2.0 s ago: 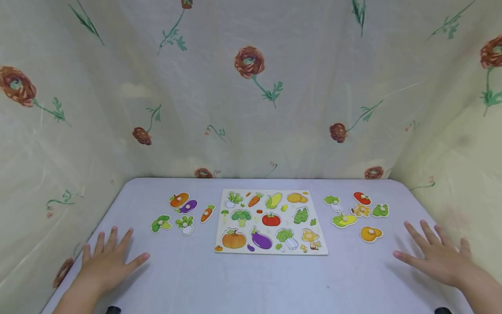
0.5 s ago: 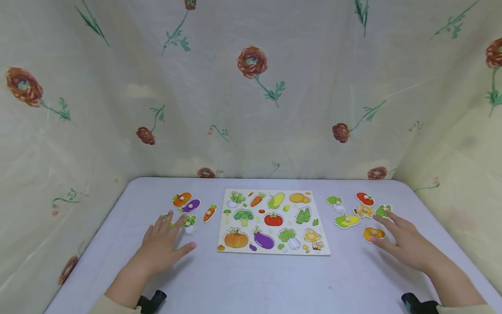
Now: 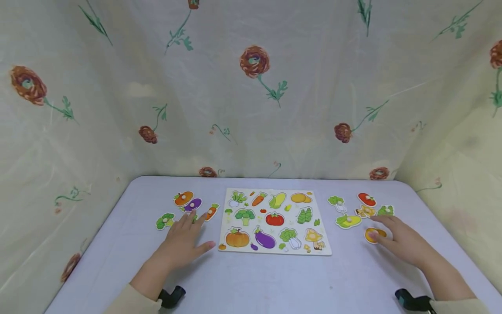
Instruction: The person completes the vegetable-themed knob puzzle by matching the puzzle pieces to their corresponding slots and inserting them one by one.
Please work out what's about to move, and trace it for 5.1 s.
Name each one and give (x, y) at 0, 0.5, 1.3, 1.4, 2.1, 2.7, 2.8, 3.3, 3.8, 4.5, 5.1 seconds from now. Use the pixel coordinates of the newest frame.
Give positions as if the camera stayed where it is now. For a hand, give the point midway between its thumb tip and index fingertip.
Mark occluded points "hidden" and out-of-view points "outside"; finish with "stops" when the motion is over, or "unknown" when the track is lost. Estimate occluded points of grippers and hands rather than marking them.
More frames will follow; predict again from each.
orange-yellow potato puzzle piece: (375, 235) (375, 235) (374, 234) (374, 234) (375, 235) (373, 231) (372, 230) (364, 214) (344, 199) (313, 189) (301, 192)
left hand: (223, 223) (238, 226) (241, 229) stops
right hand: (369, 223) (371, 225) (370, 228) (371, 228) (372, 228) (374, 227) (373, 226) (366, 212) (348, 198) (318, 188) (307, 190)

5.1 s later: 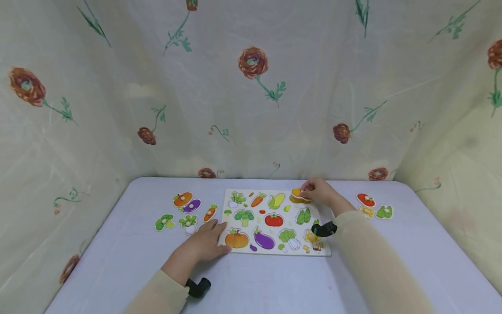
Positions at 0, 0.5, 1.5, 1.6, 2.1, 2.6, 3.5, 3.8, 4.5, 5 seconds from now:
right hand: (307, 190) (304, 194) (305, 194) (306, 192) (316, 189) (334, 201) (347, 214) stops

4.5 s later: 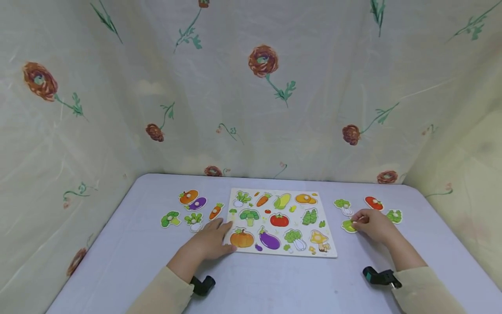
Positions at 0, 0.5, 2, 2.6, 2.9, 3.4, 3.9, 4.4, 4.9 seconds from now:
yellow and green corn puzzle piece: (353, 225) (351, 223) (289, 198) (282, 202) stops
right hand: (355, 219) (352, 218) (298, 193) (289, 196) (287, 198) (288, 198) (291, 195) (307, 190) (329, 193)

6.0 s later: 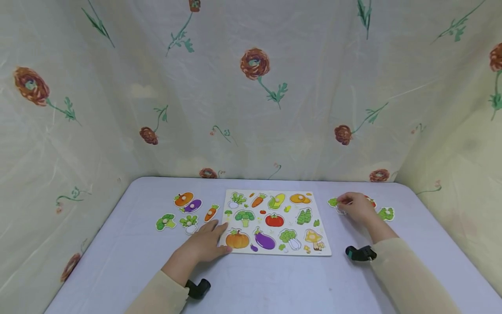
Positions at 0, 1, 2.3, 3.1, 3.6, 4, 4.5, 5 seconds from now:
green and white cabbage puzzle piece: (337, 205) (337, 205) (325, 209) (302, 227) (291, 238) stops
right hand: (341, 201) (341, 202) (328, 207) (307, 223) (299, 232) stops

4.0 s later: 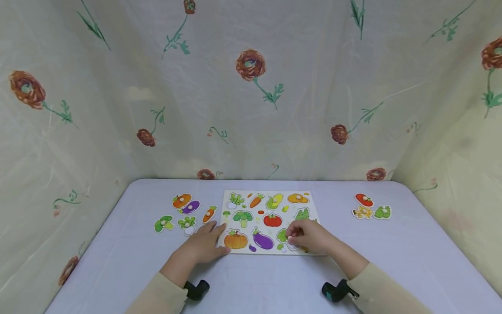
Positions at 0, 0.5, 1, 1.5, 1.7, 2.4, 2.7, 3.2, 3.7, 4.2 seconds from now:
right hand: (295, 234) (295, 234) (295, 234) (307, 218) (317, 212) (354, 200) (362, 202) (365, 205) stops

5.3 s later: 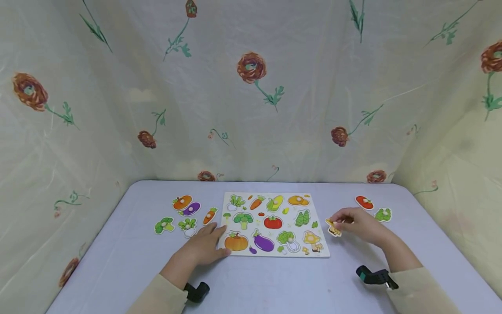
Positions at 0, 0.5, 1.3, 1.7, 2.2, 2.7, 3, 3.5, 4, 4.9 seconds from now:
tan mushroom puzzle piece: (335, 228) (322, 236) (313, 241) stops
right hand: (335, 220) (323, 227) (315, 235) (315, 236) (315, 236) (326, 228) (336, 222) (362, 204) (381, 198) (384, 207)

